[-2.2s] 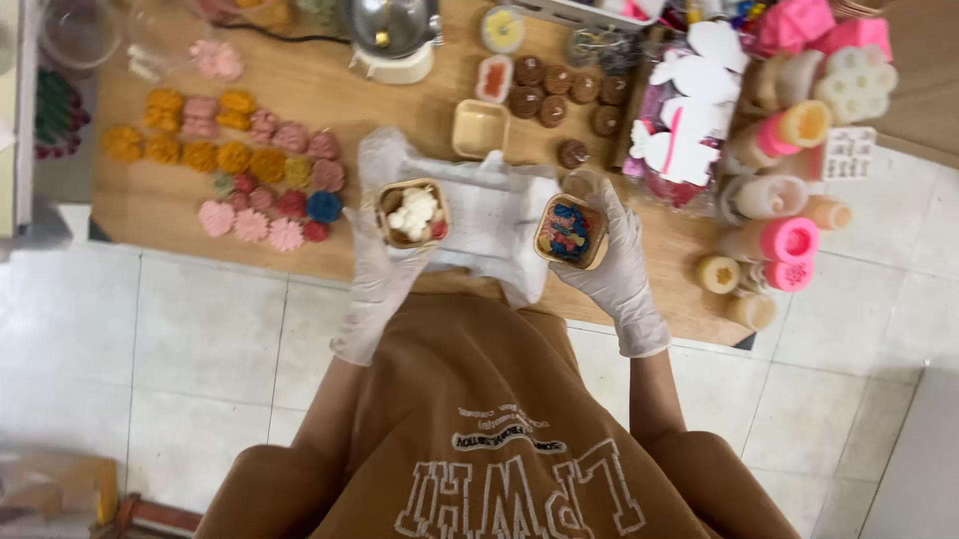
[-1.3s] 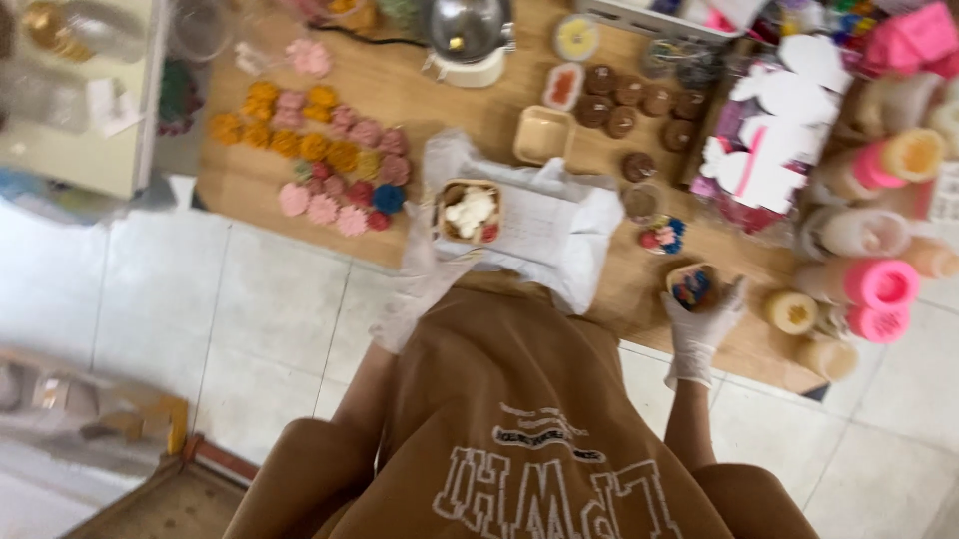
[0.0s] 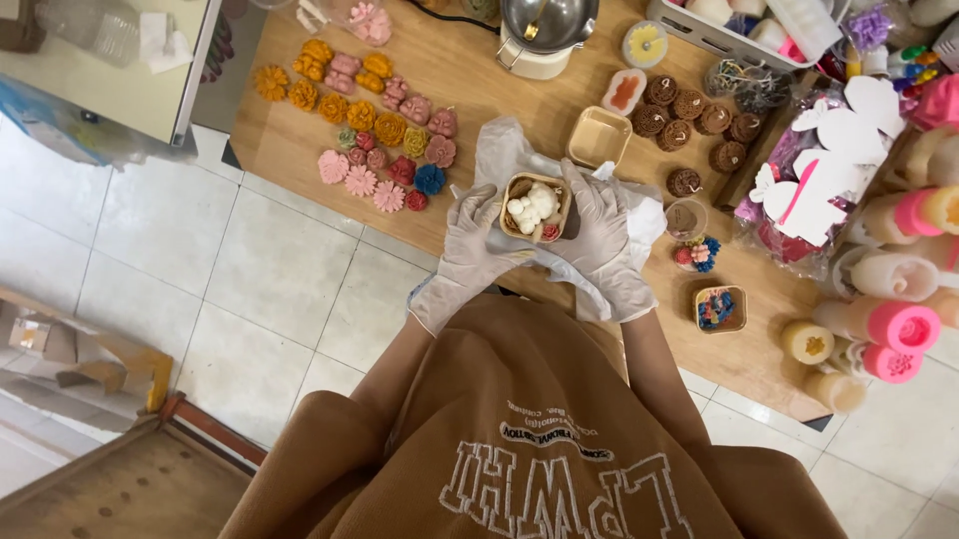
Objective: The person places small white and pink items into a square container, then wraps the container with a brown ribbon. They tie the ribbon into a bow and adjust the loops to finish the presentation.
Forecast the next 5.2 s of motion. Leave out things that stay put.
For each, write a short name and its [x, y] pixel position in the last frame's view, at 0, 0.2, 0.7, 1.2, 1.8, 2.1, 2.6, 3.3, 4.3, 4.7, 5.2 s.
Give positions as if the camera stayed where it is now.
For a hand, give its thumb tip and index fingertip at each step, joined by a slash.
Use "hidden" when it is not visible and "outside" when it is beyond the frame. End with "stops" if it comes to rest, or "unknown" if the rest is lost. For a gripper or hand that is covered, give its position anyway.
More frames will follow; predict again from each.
square container with white and pink pieces: [535, 208] [544, 205] [562, 207] [530, 198] [530, 198] [530, 198] [530, 198] [530, 198] [530, 198] [596, 225] [598, 226]
clear square plastic lid: [93, 27] [93, 27] [93, 27] [93, 27] [93, 27] [93, 27] [84, 44] [302, 94] [589, 243] [583, 249] [583, 261]
left hand: [532, 259]/[504, 194] [543, 257]/[517, 189] [555, 253]/[529, 181] [440, 231]/[407, 202] [149, 117]/[56, 92] [133, 74]/[10, 33] [24, 33]/outside [226, 105]/outside [529, 247]/[533, 223] [557, 248]/[555, 218] [568, 256]/[565, 221]
right hand: [534, 247]/[568, 163] [542, 243]/[579, 163] [554, 245]/[601, 164] [665, 228]/[666, 206] [412, 125]/[407, 93] [119, 111]/[93, 81] [72, 65]/[66, 37] [172, 116]/outside [585, 273]/[617, 217] [587, 265]/[621, 207] [567, 284]/[615, 222]

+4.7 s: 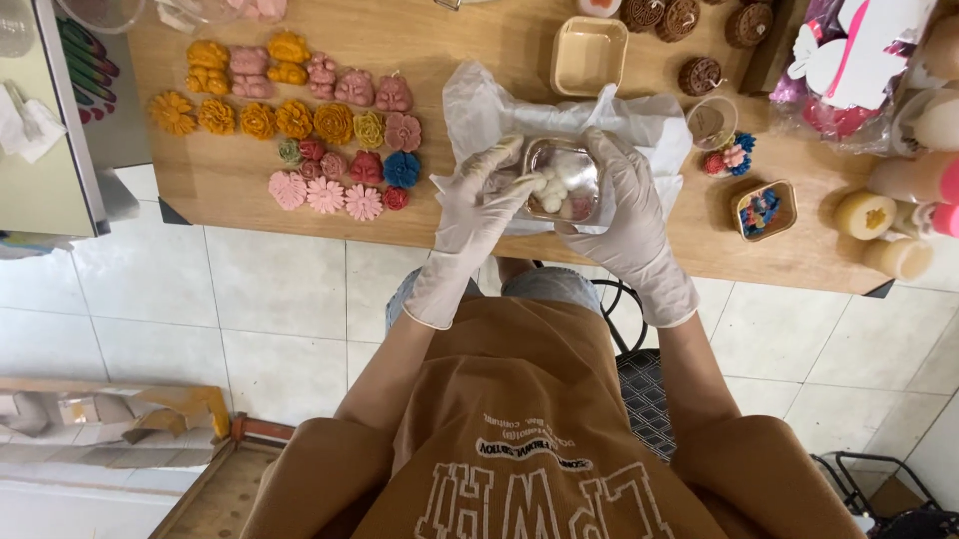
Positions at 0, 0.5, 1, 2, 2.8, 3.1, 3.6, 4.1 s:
square container with white and pink pieces: [559, 186] [563, 183] [568, 169] [574, 172] [575, 176] [574, 183] [572, 186] [565, 217]
clear square plastic lid: [560, 177] [564, 189] [565, 190] [560, 194] [560, 194] [562, 202] [569, 200] [569, 187]
left hand: [527, 191]/[517, 151] [542, 197]/[529, 153] [548, 188]/[543, 138] [549, 237]/[553, 142] [558, 254]/[524, 149] [560, 267]/[512, 169] [552, 252]/[513, 167] [559, 240]/[518, 163]
right hand: [565, 213]/[591, 138] [547, 237]/[588, 150] [545, 237]/[589, 153] [568, 250]/[614, 189] [555, 246]/[623, 204] [562, 247]/[636, 196] [638, 209]/[645, 172] [659, 175]/[634, 152]

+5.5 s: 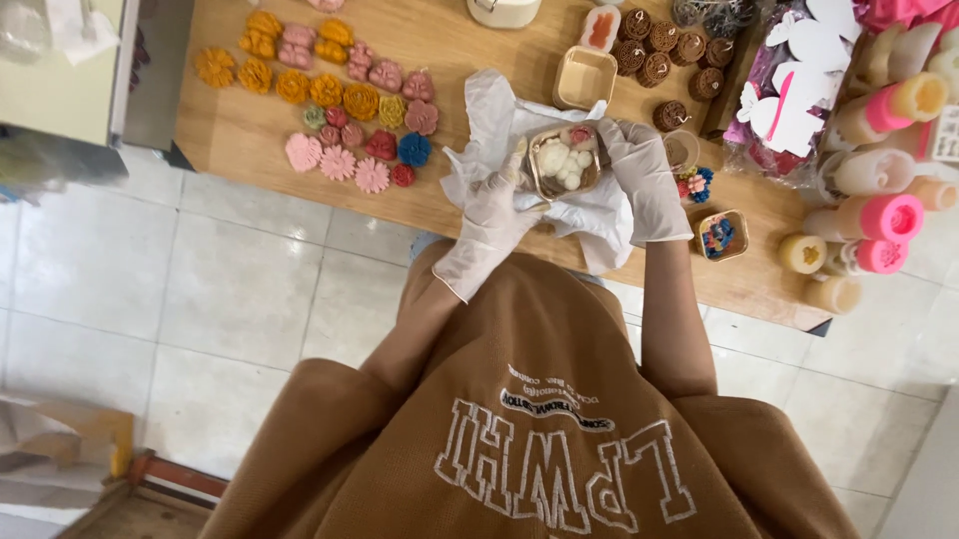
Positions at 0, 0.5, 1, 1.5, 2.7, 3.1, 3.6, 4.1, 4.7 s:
square container with white and pink pieces: [563, 162] [570, 141] [558, 144] [550, 152] [558, 151] [545, 157] [545, 163] [543, 146] [543, 146]
clear square plastic lid: [563, 159] [570, 139] [560, 140] [551, 148] [560, 146] [548, 149] [547, 156] [547, 141] [547, 141]
left hand: [544, 211]/[519, 146] [560, 136]/[534, 109] [557, 127]/[553, 118] [552, 140]/[544, 134] [507, 138]/[515, 128] [511, 193]/[492, 156] [503, 176]/[503, 167] [479, 173]/[471, 128] [796, 200]/[811, 40]
right hand: [603, 120]/[590, 130] [607, 103]/[592, 122] [605, 98]/[592, 111] [601, 107]/[598, 115] [602, 180]/[614, 151] [575, 199]/[581, 169] [578, 201]/[578, 184] [606, 173]/[604, 147] [635, 135]/[633, 101]

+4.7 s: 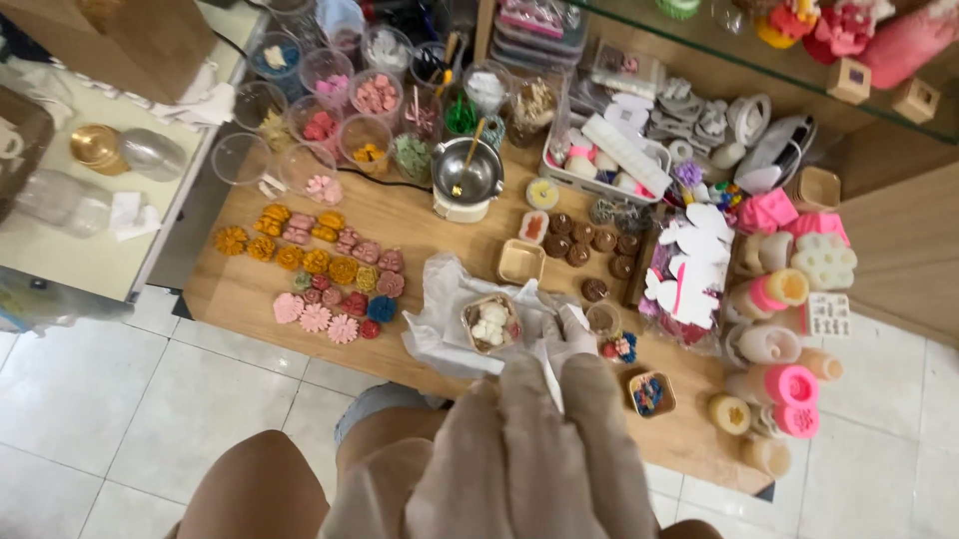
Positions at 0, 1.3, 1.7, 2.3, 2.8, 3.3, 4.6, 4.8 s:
clear plastic cup with beige pieces: [532, 105] [532, 105] [532, 105] [532, 105] [532, 105] [532, 105] [507, 166] [505, 171]
left hand: [542, 396]/[523, 323] [295, 213]/[296, 198] [303, 215]/[300, 194] [362, 225]/[366, 200] [375, 238]/[383, 214] [395, 238]/[403, 214] [503, 199]/[508, 183] [507, 204]/[506, 190]
right hand: [546, 322]/[542, 297] [444, 241]/[453, 232] [467, 234]/[471, 221] [495, 235]/[500, 222] [534, 183]/[541, 174] [524, 159]/[529, 160] [528, 186]/[531, 173] [520, 184]/[527, 181]

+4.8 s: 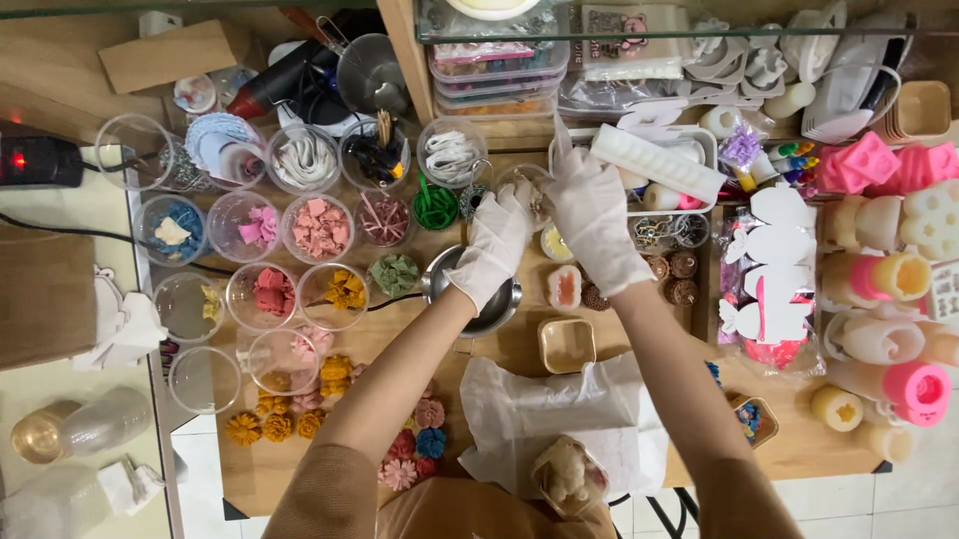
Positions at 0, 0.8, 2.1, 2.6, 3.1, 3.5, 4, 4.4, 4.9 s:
brown ribbon: hidden [554, 185] hidden hidden [763, 228] [532, 187] [551, 179] [756, 179] [886, 225]
clear plastic cup with beige pieces: [524, 192] [523, 187] [535, 167] [532, 145] [520, 166] [509, 161] [501, 160] [498, 165] [486, 167]
left hand: [530, 210]/[525, 191] [538, 197]/[535, 183] [539, 190]/[542, 170] [544, 170]/[540, 146] [538, 190]/[552, 158] [495, 163]/[502, 156] [530, 185]/[520, 171] [522, 197]/[535, 166] [521, 226]/[521, 226]
right hand: [547, 194]/[557, 187] [567, 181]/[570, 168] unknown

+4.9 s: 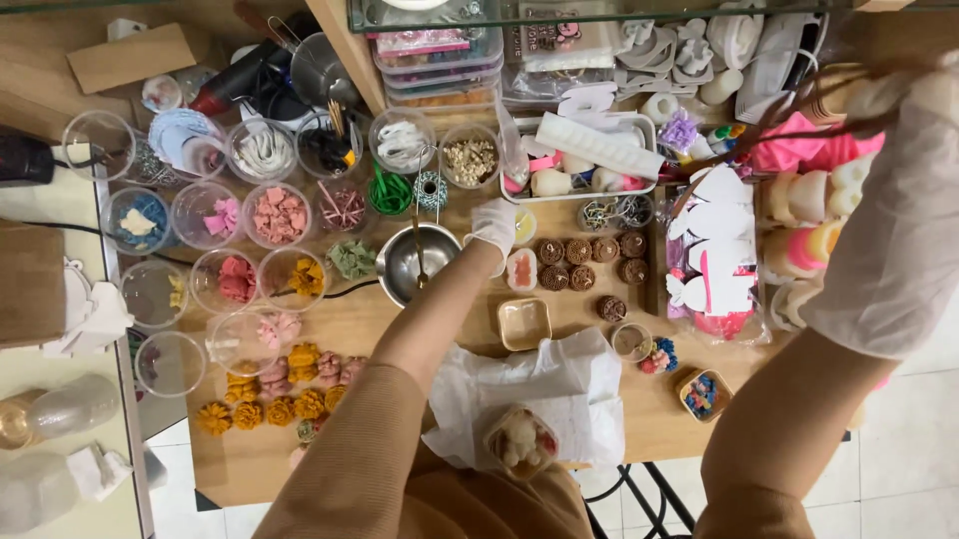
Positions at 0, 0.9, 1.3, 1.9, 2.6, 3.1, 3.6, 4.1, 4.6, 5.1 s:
brown ribbon: [787, 132] [810, 184] [828, 221] outside outside [420, 479] [388, 437] [412, 390] [437, 416] [453, 415]
clear plastic cup with beige pieces: [469, 156] [474, 152] [464, 98] [464, 98] [464, 98] hidden hidden hidden hidden hidden
left hand: [506, 212]/[506, 212] [475, 154]/[475, 155] [482, 115]/[492, 87] outside/[680, 462] outside outside outside [60, 452]/[67, 444] [173, 449]/[157, 447] [395, 435]/[402, 394]
right hand: [864, 83]/[844, 110] [868, 168]/[855, 185] [889, 196]/[872, 211] outside outside [783, 419]/[802, 400] [835, 395]/[847, 381] [809, 360]/[832, 348] [545, 429]/[530, 408] [519, 431]/[506, 395]

